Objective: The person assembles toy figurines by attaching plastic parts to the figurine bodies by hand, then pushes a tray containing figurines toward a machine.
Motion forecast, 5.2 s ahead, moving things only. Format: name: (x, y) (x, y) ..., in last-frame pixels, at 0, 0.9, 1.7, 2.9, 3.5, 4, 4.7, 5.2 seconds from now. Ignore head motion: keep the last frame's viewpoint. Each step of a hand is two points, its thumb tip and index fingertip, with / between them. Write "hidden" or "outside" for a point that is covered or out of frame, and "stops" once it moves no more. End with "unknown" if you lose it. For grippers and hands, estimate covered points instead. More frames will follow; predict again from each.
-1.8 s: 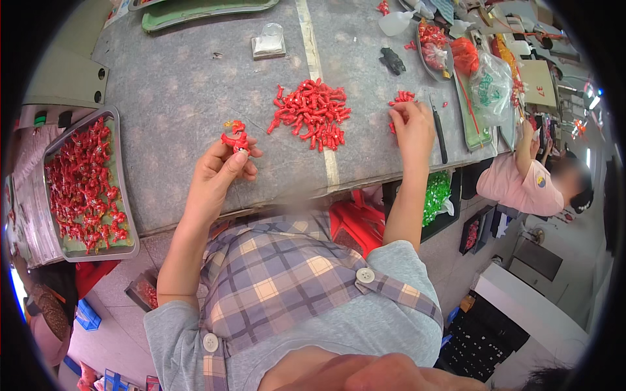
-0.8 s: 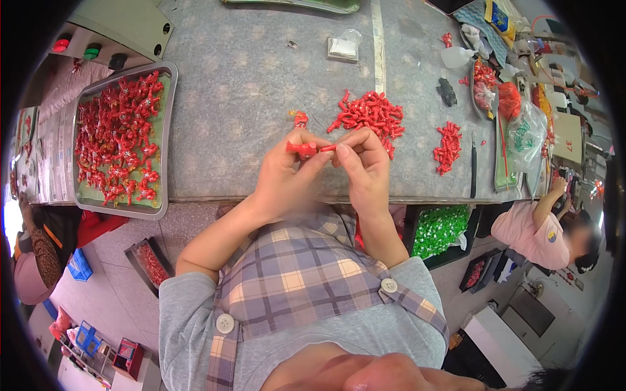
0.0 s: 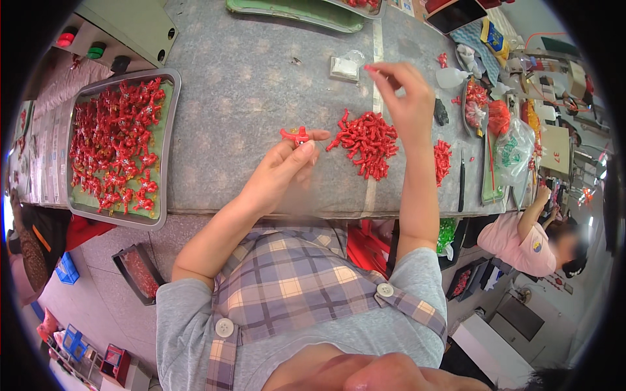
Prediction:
red toy figurine: (299, 139) (288, 140) (313, 161) (313, 183) (314, 193) (313, 201) stops
small red plastic limb: (371, 69) (359, 54) (339, 162) (326, 184) (326, 198) (325, 203) (323, 207) (327, 209)
left hand: (314, 142)/(325, 141) (292, 144)/(298, 137) (314, 168)/(312, 153) (313, 189)/(314, 176) (314, 204)/(314, 194) (314, 207)/(313, 196) (311, 215)/(311, 202) (316, 216)/(313, 206)
right hand: (375, 75)/(375, 71) (363, 57)/(367, 58) (338, 168)/(340, 157) (327, 191)/(336, 184) (325, 205)/(337, 199) (325, 211)/(337, 205) (325, 215)/(337, 210) (323, 217)/(336, 210)

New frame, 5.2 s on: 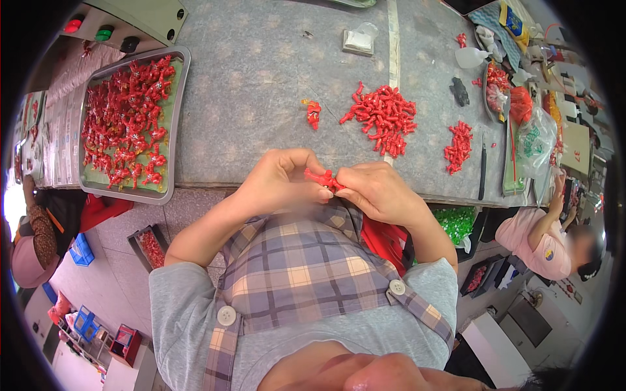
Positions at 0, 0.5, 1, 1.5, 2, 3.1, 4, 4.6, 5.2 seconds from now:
red toy figurine: (326, 180) (328, 173) (330, 165) (315, 156) (314, 157) (135, 120) hidden hidden hidden
small red plastic limb: (338, 185) (339, 183) (345, 160) (330, 161) (329, 160) hidden hidden hidden hidden
red toy figurine with yellow tip: (313, 113) (313, 113) (313, 113) (313, 113) (313, 113) (313, 113) (310, 129) (318, 138) (318, 128)
red plastic limb: hidden hidden hidden hidden hidden (382, 146) (348, 126) (339, 144) (383, 48)
right hand: (334, 194)/(348, 187) (336, 191)/(346, 187) (367, 168)/(366, 177) (340, 164)/(342, 150) (327, 171)/(331, 148) (362, 140)/(362, 125) (353, 132)/(351, 122) (342, 148)/(341, 137) (390, 48)/(390, 44)

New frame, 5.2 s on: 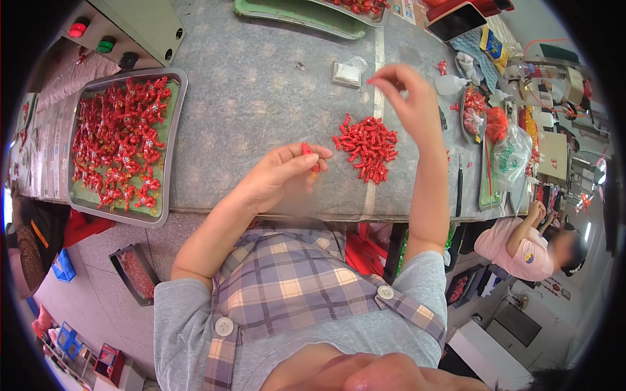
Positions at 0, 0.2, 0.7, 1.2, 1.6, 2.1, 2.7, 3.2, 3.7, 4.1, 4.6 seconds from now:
red toy figurine with yellow tip: (310, 158) (309, 155) (305, 153) (315, 161) (323, 171) (325, 186) (328, 196) (329, 199) (318, 191) (318, 197) (317, 200)
red plastic limb: (372, 81) (367, 63) (369, 63) (348, 147) (336, 167) (337, 186) (340, 196) (339, 199) (327, 191) (325, 198) (323, 203)
left hand: (314, 152)/(327, 153) (310, 153)/(326, 146) (304, 151)/(318, 142) (310, 157)/(322, 147) (320, 173)/(324, 164) (321, 196)/(324, 180) (325, 202)/(328, 194) (325, 207)/(328, 195) (318, 196)/(317, 191) (315, 204)/(315, 198) (313, 208)/(314, 202)
right hand: (378, 82)/(378, 78) (373, 58)/(376, 56) (374, 59)/(376, 54) (356, 146)/(357, 140) (339, 170)/(342, 164) (342, 186)/(346, 180) (343, 201)/(349, 192) (340, 202)/(346, 198) (323, 196)/(330, 195) (321, 201)/(329, 199) (320, 205)/(329, 203)

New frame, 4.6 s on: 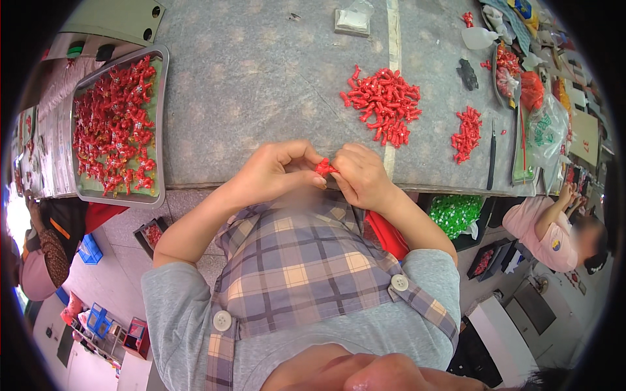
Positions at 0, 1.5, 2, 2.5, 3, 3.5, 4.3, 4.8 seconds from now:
red toy figurine with yellow tip: (323, 168) (323, 167) (323, 167) (323, 167) (324, 167) (324, 175) (335, 167) (328, 150)
red plastic limb: (334, 170) (333, 169) (333, 169) (333, 169) (334, 173) (334, 177) (348, 171) (336, 158)

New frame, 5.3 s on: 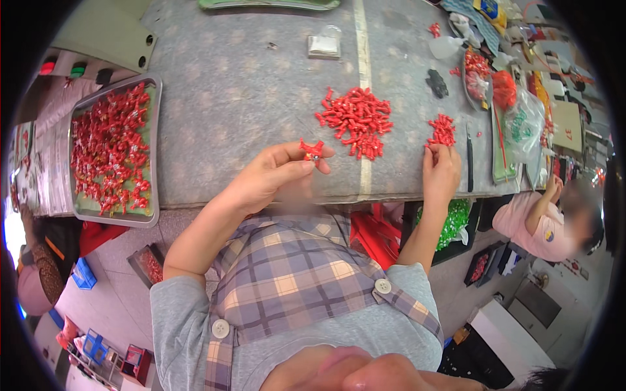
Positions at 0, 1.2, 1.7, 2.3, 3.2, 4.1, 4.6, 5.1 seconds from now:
red toy figurine with yellow tip: (312, 152) (279, 130) (272, 123) (273, 133) (289, 162) (300, 182) (301, 184) (299, 188)
red plastic limb: (304, 146) (269, 125) (262, 119) (257, 131) (275, 165) (287, 180) (288, 181) (286, 185)
small red plastic limb: (428, 146) (354, 61) (340, 35) (312, 113) (308, 162) (312, 187) (313, 189) (311, 193)
left hand: (313, 163)/(328, 151) (288, 132)/(304, 139) (273, 125)/(290, 131) (271, 136)/(272, 122) (292, 170)/(289, 153) (297, 193)/(297, 183) (300, 194)/(300, 184) (298, 199)/(299, 186)
right hand: (427, 149)/(432, 147) (358, 67)/(357, 59) (347, 38)/(345, 32) (320, 112)/(317, 101) (307, 167)/(309, 152) (308, 197)/(319, 188) (307, 199)/(320, 189) (307, 204)/(321, 194)

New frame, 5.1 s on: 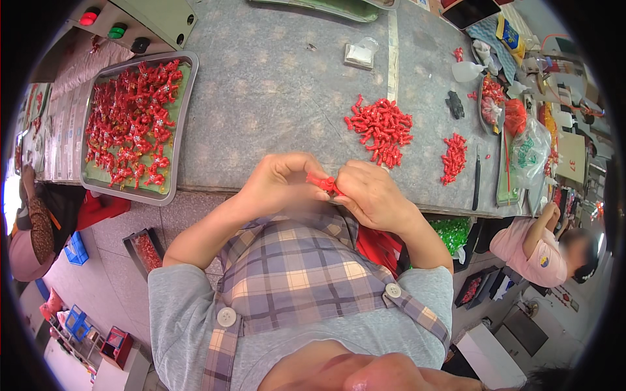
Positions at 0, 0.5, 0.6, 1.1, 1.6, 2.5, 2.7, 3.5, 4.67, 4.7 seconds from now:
red toy figurine with yellow tip: (326, 184) (324, 192) (325, 192) (324, 197) (324, 196) (322, 185) (323, 171) (198, 104) hidden hidden
red plastic limb: (313, 180) (313, 190) (313, 190) hidden hidden (309, 183) (311, 165) hidden hidden hidden
small red plastic limb: (336, 191) hidden hidden hidden hidden hidden (337, 180) (214, 106) hidden hidden
metal tray of red figurines: (136, 126) (136, 126) (136, 126) (136, 126) (136, 126) (136, 126) (136, 126) (136, 126) (132, 110) (133, 107)
left hand: (323, 194)/(326, 182) (321, 198)/(323, 187) (321, 199)/(323, 187) (318, 199)/(323, 189) (319, 198)/(324, 188) (314, 185)/(321, 178) (321, 180)/(325, 168) (202, 115)/(198, 100) (113, 142)/(100, 145) (113, 143)/(101, 145)
right hand: (332, 200)/(345, 192) (333, 201)/(345, 194) (333, 203)/(345, 195) (333, 202)/(345, 197) (334, 200)/(346, 196) (328, 200)/(344, 193) (329, 188)/(343, 181) (333, 163)/(345, 159) (304, 124)/(322, 125) (303, 124)/(322, 125)

